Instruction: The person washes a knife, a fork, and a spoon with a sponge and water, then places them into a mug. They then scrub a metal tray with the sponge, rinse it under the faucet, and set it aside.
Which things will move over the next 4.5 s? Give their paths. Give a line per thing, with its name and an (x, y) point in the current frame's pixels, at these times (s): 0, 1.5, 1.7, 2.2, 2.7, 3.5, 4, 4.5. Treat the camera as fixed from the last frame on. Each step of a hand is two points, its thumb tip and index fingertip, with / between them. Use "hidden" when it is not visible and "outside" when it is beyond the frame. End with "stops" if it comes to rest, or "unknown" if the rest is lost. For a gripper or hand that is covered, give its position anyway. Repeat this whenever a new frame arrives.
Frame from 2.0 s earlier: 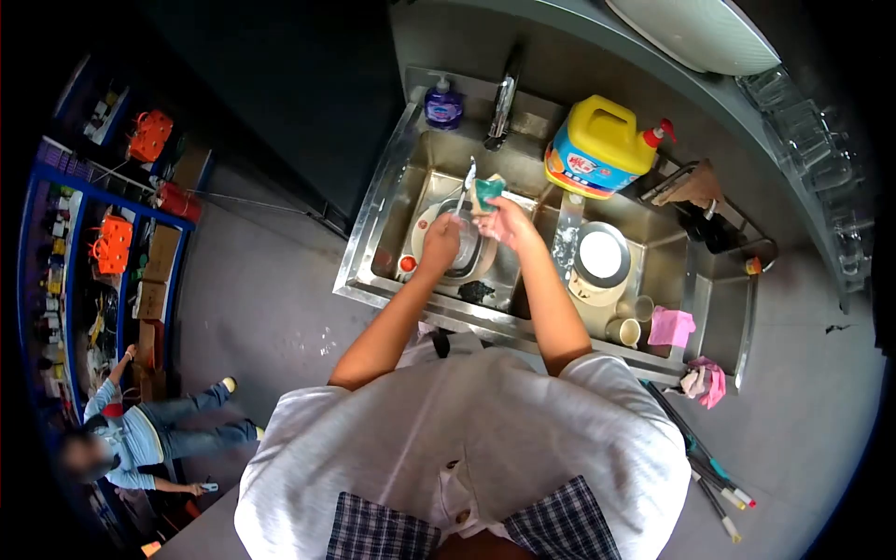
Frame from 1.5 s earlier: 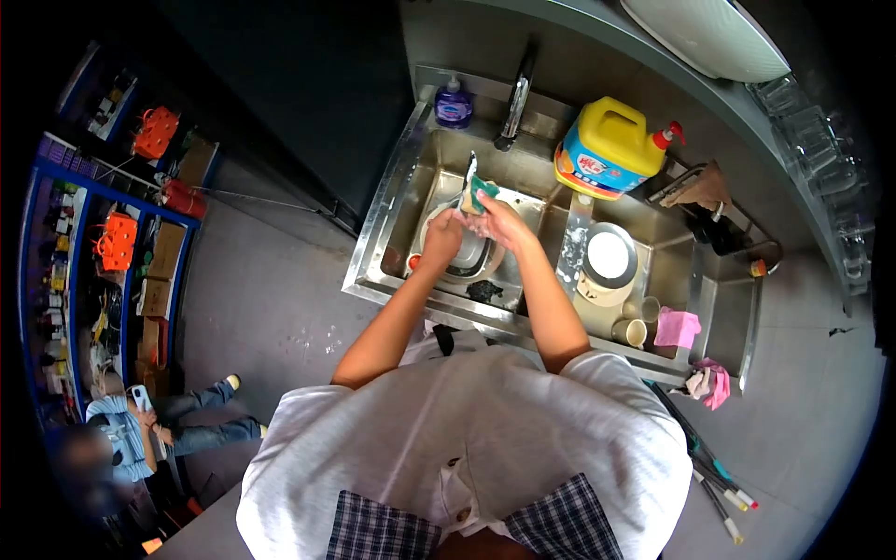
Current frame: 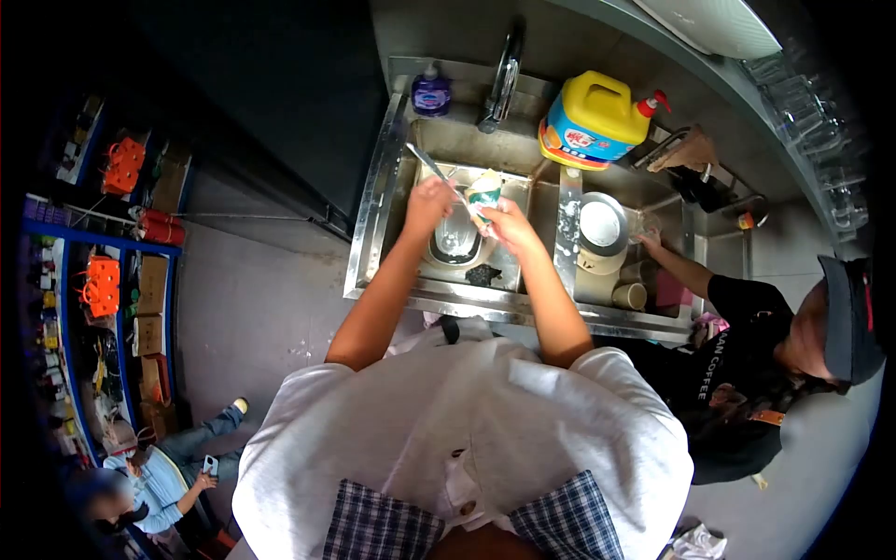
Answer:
silver table knife: (447, 183) (468, 164) (448, 164) (472, 216) (483, 196) (478, 166) (487, 174) (487, 176)
green and yellow sponge: (484, 193) (494, 208) (556, 224) (564, 206) hidden hidden hidden (507, 254)
left hand: (452, 186)/(455, 190) (458, 143)/(456, 149) (441, 147)/(441, 154) (467, 193)/(472, 193) (481, 179)/(481, 179) (478, 159)/(474, 158) (490, 158)/(486, 155) (492, 152)/(486, 151)
right hand: (478, 207)/(473, 204) (497, 218)/(495, 214) (562, 233)/(565, 225) (557, 208)/(575, 183) (494, 138)/(492, 134) (464, 168)/(460, 166) (482, 180)/(484, 184) (483, 193)/(489, 194)

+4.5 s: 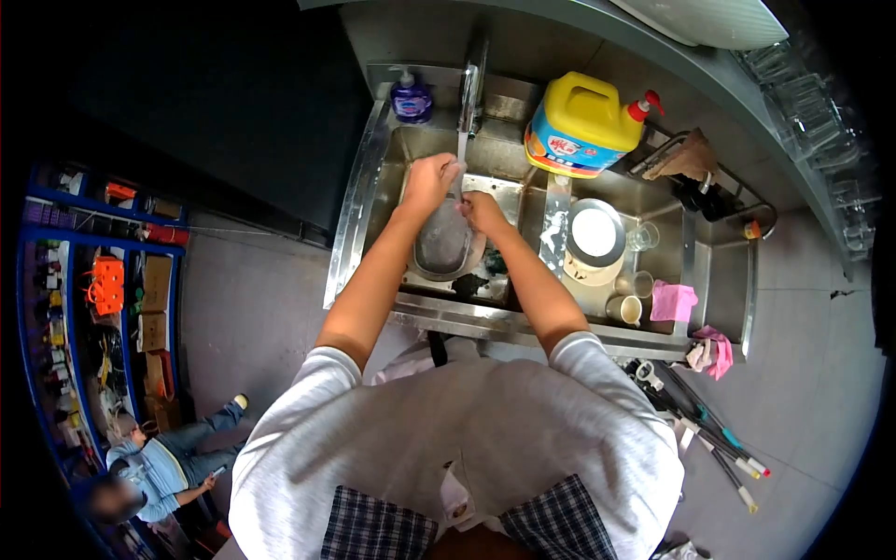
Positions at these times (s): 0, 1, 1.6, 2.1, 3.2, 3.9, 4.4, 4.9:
left hand: (459, 167)/(453, 165) (462, 165)/(460, 160) (406, 158)/(406, 158) (415, 242)/(414, 240) (404, 257)/(410, 249) unknown
right hand: (458, 206)/(466, 206) (468, 138)/(476, 131) (477, 194)/(475, 204) (503, 224)/(506, 227) unknown

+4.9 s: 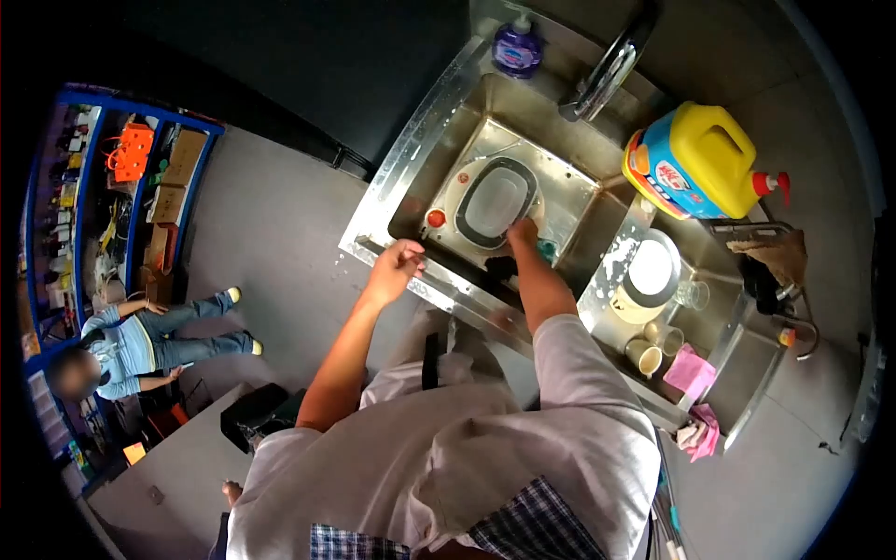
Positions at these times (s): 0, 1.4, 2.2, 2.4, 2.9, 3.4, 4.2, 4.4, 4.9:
green and yellow sponge: (543, 251) (543, 251) (543, 251) (543, 251) (539, 254) (566, 238) (503, 212) (501, 145) (491, 191)
metal tray: (497, 203) (506, 192) (529, 185) (529, 184) (497, 172) (495, 162) (515, 173) (528, 185) (502, 162)
chrome faucet handle: (571, 109) (571, 109) (587, 123) (595, 114) (576, 112) stops
left hand: (414, 260)/(420, 251) (476, 196)/(476, 179) (494, 179)/(499, 173) (493, 177)/(499, 173) (462, 167)/(472, 163) (463, 180)/(467, 146) (474, 160)/(486, 160) (477, 164)/(487, 163) (465, 147)/(480, 145)
right hand: (509, 221)/(518, 223) (584, 139)/(599, 127) (584, 116)/(583, 115) (594, 106)/(592, 104) (541, 244)/(548, 238) (567, 237)/(581, 217) (509, 216)/(516, 179) (509, 176)/(517, 138) (500, 211)/(496, 167)

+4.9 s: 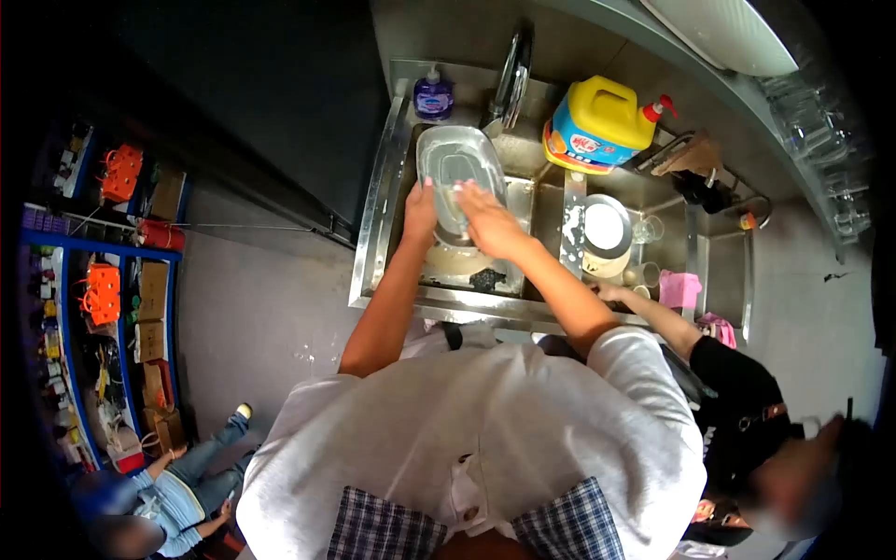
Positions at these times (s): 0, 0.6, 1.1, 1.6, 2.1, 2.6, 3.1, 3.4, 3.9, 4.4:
green and yellow sponge: (465, 200) (460, 225) (516, 247) (548, 245) (554, 263) (575, 254) (572, 267) (545, 267) (566, 325) (597, 265)
metal tray: (461, 182) (472, 174) (493, 184) (504, 184) (510, 194) (496, 197) (490, 186) (481, 176) (479, 194) (523, 188)
left hand: (432, 180)/(440, 176) (436, 170)/(441, 168) (456, 173)/(465, 176) (474, 189)/(480, 185) (476, 207)/(480, 198) (445, 204)/(453, 199) (439, 197)/(443, 191) (461, 188)/(462, 178) (452, 208)/(452, 198) (500, 212)/(499, 201)
right hand: (475, 215)/(461, 184) (456, 238)/(455, 204) (498, 247)/(491, 234) (521, 239)/(517, 232) (520, 238)/(516, 233) (541, 228)/(539, 224) (535, 232)/(527, 224) (532, 223)/(522, 211) (530, 235)/(527, 232) (562, 238)/(555, 233)

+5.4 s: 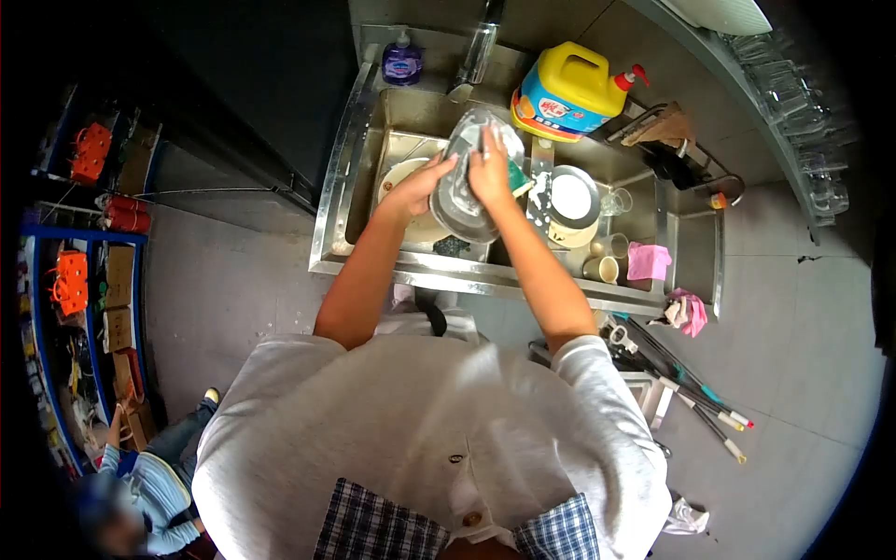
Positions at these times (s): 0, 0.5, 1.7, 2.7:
green and yellow sponge: (514, 176) (458, 138) (479, 161) (499, 176)
metal tray: (473, 175) (486, 172) (458, 145) (472, 162)
left hand: (453, 155)/(459, 156) (448, 155)/(465, 159) (429, 148)/(432, 145) (471, 186)/(483, 183)
right hand: (478, 152)/(489, 128) (472, 164)/(470, 136) (489, 184)/(493, 173) (510, 182)/(511, 166)

